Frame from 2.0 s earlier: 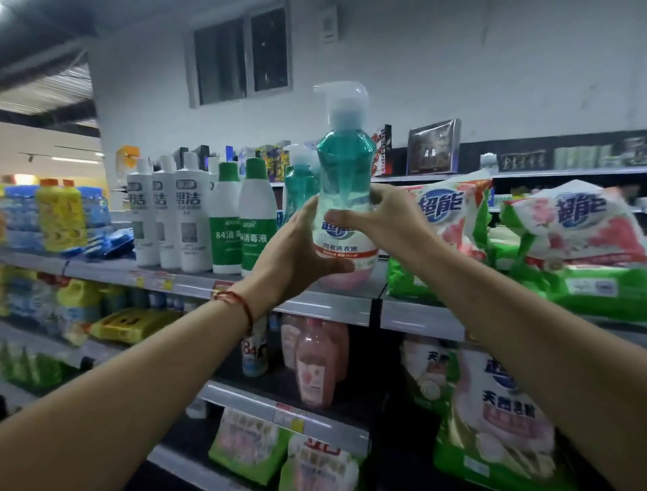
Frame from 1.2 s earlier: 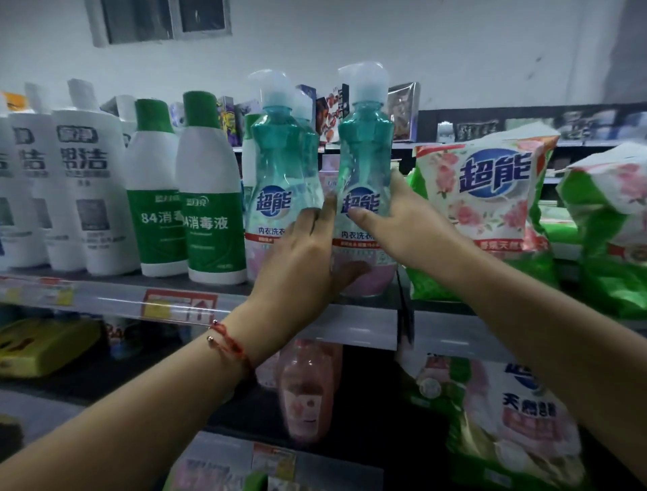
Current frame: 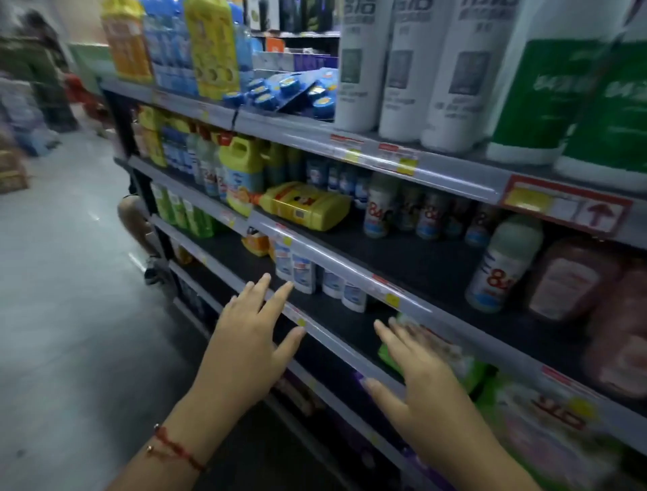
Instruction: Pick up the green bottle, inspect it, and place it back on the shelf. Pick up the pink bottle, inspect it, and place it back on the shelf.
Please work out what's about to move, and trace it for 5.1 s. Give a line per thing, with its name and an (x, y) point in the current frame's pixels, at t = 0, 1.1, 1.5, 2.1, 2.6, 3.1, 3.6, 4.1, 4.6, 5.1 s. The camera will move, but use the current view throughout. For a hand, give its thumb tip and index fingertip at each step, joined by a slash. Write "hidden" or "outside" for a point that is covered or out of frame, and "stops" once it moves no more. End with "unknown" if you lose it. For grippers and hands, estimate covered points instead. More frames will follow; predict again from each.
pink bottle: (139, 136) (139, 136) (139, 136) (139, 136) (148, 130) (91, 125) (66, 186) (65, 208) (34, 274) (10, 333)
left hand: (303, 328)/(289, 277) (105, 216)/(92, 199) (75, 184)/(75, 172) (106, 142)/(108, 129) (142, 126)/(146, 114) (84, 120)/(87, 114) (66, 166)/(85, 170) (37, 196)/(73, 179) (26, 256)/(50, 271) (1, 310)/(21, 322)
right hand: (360, 370)/(375, 304) (130, 217)/(133, 195) (93, 181)/(103, 163) (111, 149)/(123, 138) (110, 152)/(132, 150) (84, 148)/(105, 148) (59, 182)/(60, 191) (70, 215)/(71, 214) (12, 276)/(10, 289) outside/(10, 348)

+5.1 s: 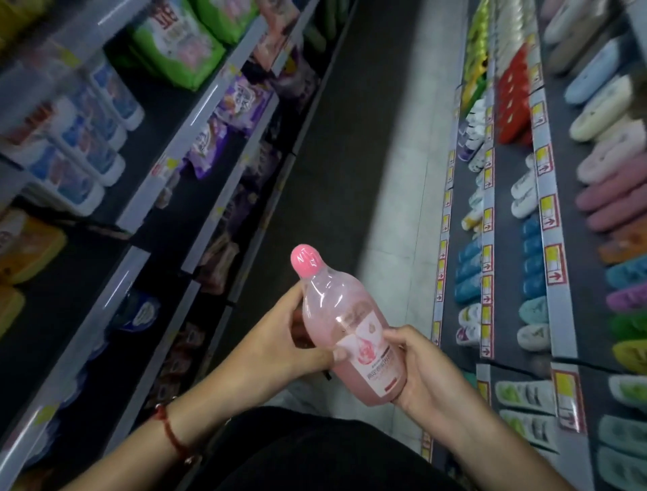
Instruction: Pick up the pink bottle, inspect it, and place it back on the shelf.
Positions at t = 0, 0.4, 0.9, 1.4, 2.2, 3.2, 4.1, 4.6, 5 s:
pink bottle: (351, 330) (352, 152) (301, 12) outside outside outside stops
left hand: (343, 353)/(338, 292) (341, 142)/(343, 104) (299, 4)/outside outside outside outside (71, 103)/outside outside outside
right hand: (381, 334)/(359, 331) (375, 157)/(363, 165) (315, 11)/(309, 26) outside outside outside (110, 57)/(12, 19) outside outside

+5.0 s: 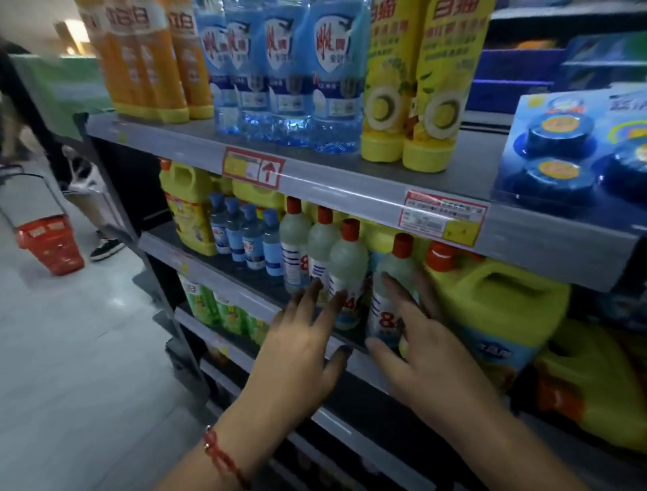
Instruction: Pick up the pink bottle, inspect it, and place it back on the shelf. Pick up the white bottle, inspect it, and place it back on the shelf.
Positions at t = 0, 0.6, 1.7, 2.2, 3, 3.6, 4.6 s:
white 84 bottle with red cap: (392, 292) (381, 306) (259, 425) outside hidden hidden outside
left hand: (349, 355)/(340, 295) (371, 343)/(367, 281) (256, 353)/(283, 378) outside/(408, 456) unknown
right hand: (363, 334)/(377, 261) (361, 292)/(378, 270) (224, 479)/(272, 458) outside unknown

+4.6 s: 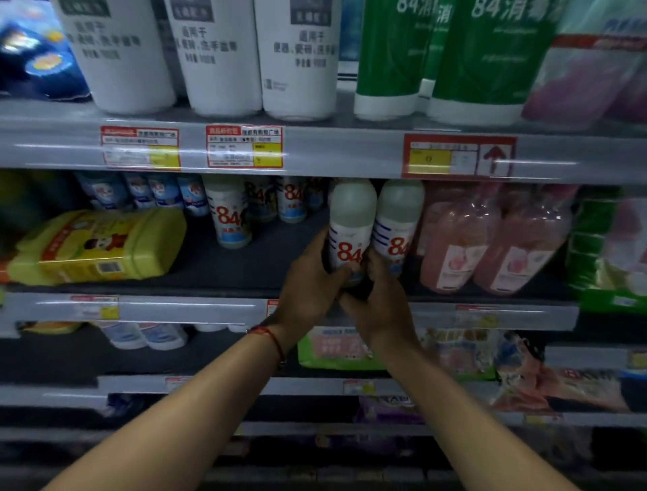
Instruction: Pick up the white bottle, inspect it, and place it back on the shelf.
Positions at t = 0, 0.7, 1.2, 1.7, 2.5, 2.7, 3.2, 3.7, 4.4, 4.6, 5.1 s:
white 84 bottle with red cap: outside outside outside outside outside outside outside outside outside outside (218, 319)
left hand: (353, 267)/(342, 227) (220, 364)/(202, 314) outside outside outside outside outside outside outside outside (246, 346)/(251, 319)
right hand: (340, 291)/(351, 251) (260, 356)/(261, 287) outside outside outside outside outside outside outside outside (230, 381)/(252, 347)

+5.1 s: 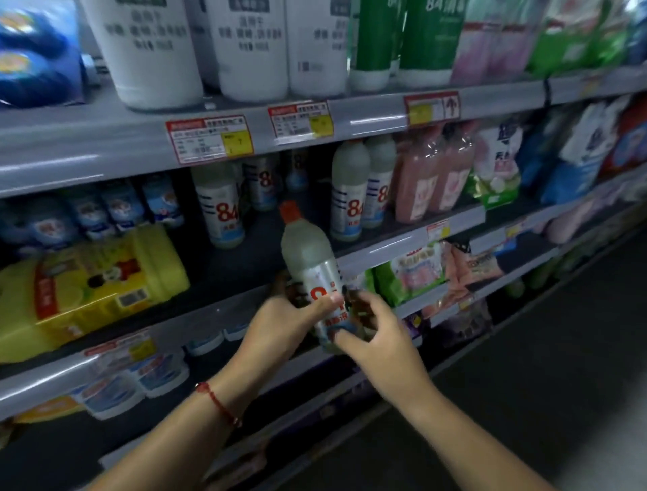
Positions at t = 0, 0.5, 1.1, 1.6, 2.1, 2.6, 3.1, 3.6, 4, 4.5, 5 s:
white 84 bottle with red cap: (316, 278) (311, 200) (323, 195) stops
left hand: (342, 293)/(327, 276) (337, 234)/(312, 202) (332, 227)/(302, 188) (279, 333)/(244, 306) outside outside outside outside outside outside outside
right hand: (331, 331)/(341, 295) (327, 257)/(329, 213) (335, 262)/(331, 217) (325, 316)/(303, 263) outside outside outside outside outside unknown

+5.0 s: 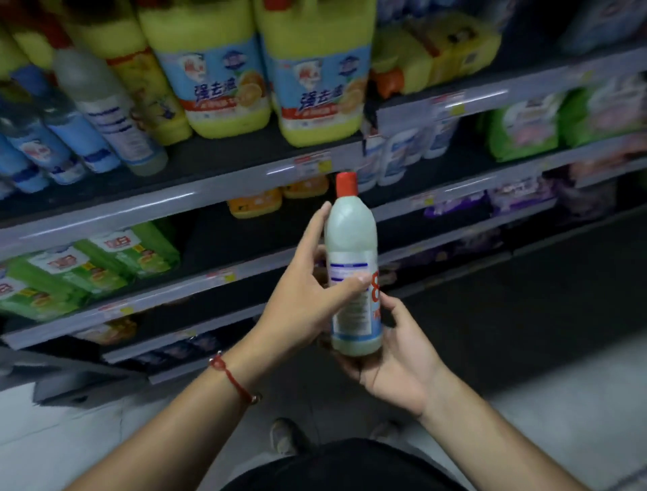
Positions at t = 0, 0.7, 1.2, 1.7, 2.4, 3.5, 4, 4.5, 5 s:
white 84 bottle with red cap: (353, 268) outside (622, 98) (602, 38) outside hidden hidden hidden hidden
white 84 bottle with red cap: (106, 101) (106, 101) (106, 101) (106, 101) (106, 101) (106, 101) (106, 101) (106, 101) (95, 133)
left hand: (370, 274)/(328, 198) (626, 235)/(591, 164) (618, 140)/(599, 94) (608, 76)/(571, 76) (574, 28)/outside (433, 138)/(382, 121) (242, 207)/(179, 170) (156, 189)/(113, 153) (115, 176)/(80, 147)
right hand: (370, 293)/(331, 299) (618, 265)/(586, 250) (600, 154)/(587, 146) (587, 95)/(589, 74) (577, 52)/(578, 19) (478, 118)/(452, 60) (270, 207)/(229, 144) (132, 163)/(130, 125) (115, 179)/(135, 145)

